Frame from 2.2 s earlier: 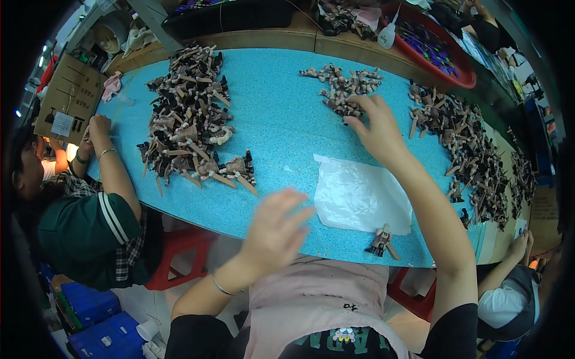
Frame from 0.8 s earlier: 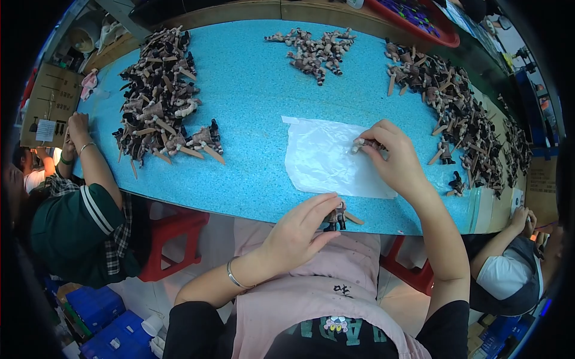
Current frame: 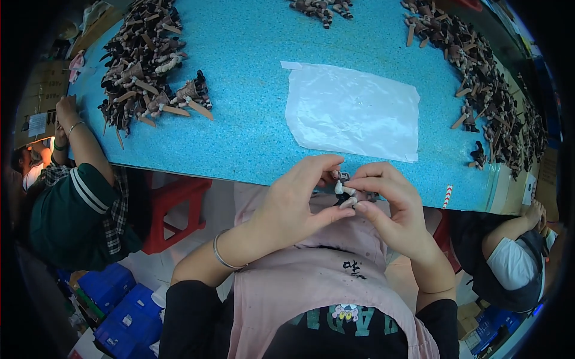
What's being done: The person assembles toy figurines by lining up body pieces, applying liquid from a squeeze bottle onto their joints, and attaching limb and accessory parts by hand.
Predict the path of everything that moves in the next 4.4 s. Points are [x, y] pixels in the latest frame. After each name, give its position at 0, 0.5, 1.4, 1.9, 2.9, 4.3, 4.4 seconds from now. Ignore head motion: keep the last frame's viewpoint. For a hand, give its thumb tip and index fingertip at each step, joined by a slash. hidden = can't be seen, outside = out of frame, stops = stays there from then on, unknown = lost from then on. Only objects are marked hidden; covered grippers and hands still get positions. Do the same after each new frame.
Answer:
brown toy figurine with sword: [342, 186] [344, 187] [348, 181] [342, 216] [353, 206] [331, 182] [322, 174]
small striped figurine part: [350, 195] [351, 197] [364, 175] [344, 198] [341, 203] [337, 191] [327, 183]
left hand: [348, 212]/[341, 160] [350, 216]/[344, 170] [329, 188]/[330, 167] [334, 196]/[338, 188] [346, 222]/[348, 193] [343, 208]/[344, 176] [339, 201]/[340, 169]
right hand: [360, 206]/[350, 185] [357, 206]/[349, 185] [382, 185]/[394, 156] [360, 208]/[355, 224] [351, 222]/[361, 215] [356, 205]/[360, 170] [362, 200]/[369, 164]

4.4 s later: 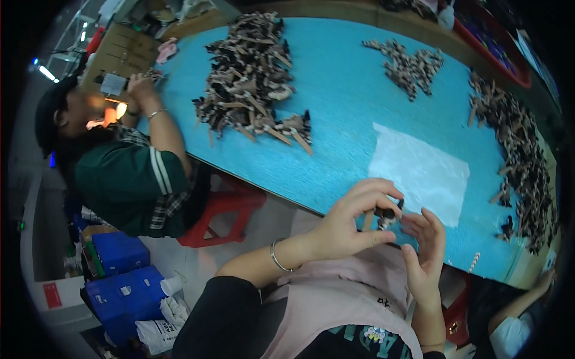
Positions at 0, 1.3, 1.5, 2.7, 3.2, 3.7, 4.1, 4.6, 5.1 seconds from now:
brown toy figurine with sword: hidden hidden [495, 188] [450, 226] [386, 218] [386, 217] hidden hidden hidden
brown toy figurine with sword: hidden hidden hidden [488, 200] [435, 229] [417, 224] stops
brown toy figurine with sword: [507, 228] [507, 228] [507, 228] [507, 228] [507, 228] [507, 228] [503, 223] [477, 227] [430, 229]
left hand: [389, 241]/[396, 215] [393, 232]/[407, 223] [390, 229]/[402, 219] [438, 238]/[451, 228] [379, 233]/[391, 213] [374, 234]/[390, 209] [384, 239]/[406, 205] [386, 235]/[409, 208] [386, 237]/[410, 208]
right hand: [405, 244]/[417, 216] [503, 165]/[505, 152] [481, 201]/[493, 184] [476, 209]/[486, 193] [423, 247]/[441, 235] [406, 241]/[418, 237] [495, 231]/[507, 220] [465, 233]/[484, 208] [429, 242]/[441, 214]

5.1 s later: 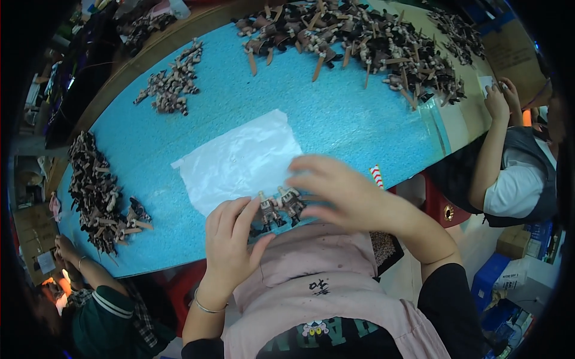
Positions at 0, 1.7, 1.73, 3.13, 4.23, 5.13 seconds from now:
brown toy figurine with sword: [291, 204] hidden hidden hidden [238, 214] [238, 214]
brown toy figurine with sword: hidden [322, 194] [322, 194] [291, 208] [259, 207] [259, 207]
brown toy figurine with sword: hidden [364, 79] [365, 86] [307, 202] [274, 196] [274, 196]
white squeeze glue bottle: [180, 8] hidden hidden hidden [183, 1] [253, 215]
left hand: [267, 236]/[257, 201] [331, 220]/[323, 177] [329, 220]/[324, 178] [299, 223]/[289, 185] [194, 149]/[182, 134] [166, 133]/[170, 129]
right hand: [309, 210]/[289, 182] [373, 82]/[371, 70] [376, 89]/[373, 77] [317, 220]/[301, 183] [206, 7]/outside [270, 199]/[294, 175]

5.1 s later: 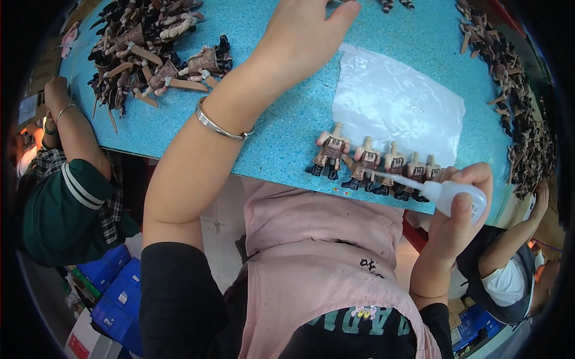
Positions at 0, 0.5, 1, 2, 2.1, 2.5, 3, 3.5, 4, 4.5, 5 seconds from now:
white squeeze glue bottle: [456, 199] [433, 206] [428, 202] [456, 225] [454, 223] [449, 219] [446, 221] [466, 227] [462, 224] [460, 225] [474, 236]
left hand: [355, 4]/[342, 4] [351, 2]/[339, 2] [353, 5]/[341, 3] [356, 8]/[340, 3] [357, 9]/[341, 2] [357, 8]/[342, 2] [357, 8]/[341, 2] [347, 12]/[337, 4] [332, 10]/outside stops
right hand: [459, 188]/[459, 172] [415, 198]/[430, 187] [406, 192]/[422, 184] [448, 216]/[455, 208] [446, 215]/[453, 207] [435, 208]/[446, 203] [431, 211]/[443, 205] [461, 216]/[466, 213] [457, 210]/[462, 208] [453, 212]/[460, 208] [473, 222]/[476, 220]

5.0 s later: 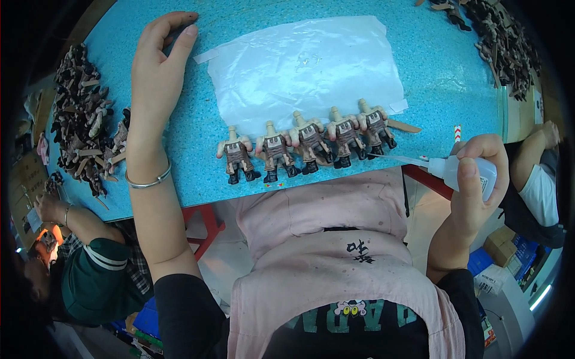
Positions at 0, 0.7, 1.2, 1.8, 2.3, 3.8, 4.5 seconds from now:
white squeeze glue bottle: [468, 175] [461, 174] [484, 174] [480, 171] [486, 170] hidden hidden
left hand: [192, 30]/[192, 15] [192, 30]/[192, 17] [192, 31]/[191, 17] [192, 30]/[192, 17] [197, 34]/[195, 20] [227, 36]/[198, 6] [228, 36]/[204, 10]
right hand: [458, 158]/[464, 153] [446, 161]/[455, 155] [480, 156]/[481, 152] [472, 152]/[475, 151] [480, 152]/[481, 150] unknown

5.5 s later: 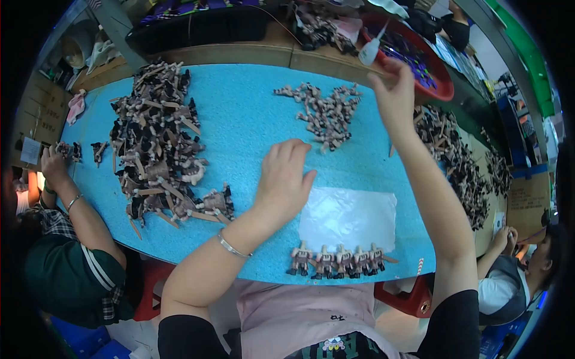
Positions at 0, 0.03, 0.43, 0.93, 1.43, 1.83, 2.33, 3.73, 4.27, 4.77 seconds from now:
white squeeze glue bottle: [369, 52] [369, 52] [388, 61] [426, 229] [415, 227] [415, 226] [417, 224] [417, 160] [374, 48] [366, 47]
left hand: [307, 173]/[305, 148] [310, 173]/[307, 147] [311, 173]/[310, 148] [300, 165]/[301, 144] [298, 162]/[300, 145] [299, 162]/[300, 145] [299, 161]/[301, 146] [304, 171]/[304, 153] [313, 172]/[314, 151] [310, 169]/[311, 151]
right hand: [365, 80]/[374, 67] [370, 63]/[383, 52] [377, 56]/[389, 55] [419, 226]/[419, 218] [405, 212]/[406, 215] [405, 212]/[407, 212] [409, 211]/[410, 210] [422, 152]/[416, 150] [364, 47]/[377, 39] [357, 89]/[359, 74]

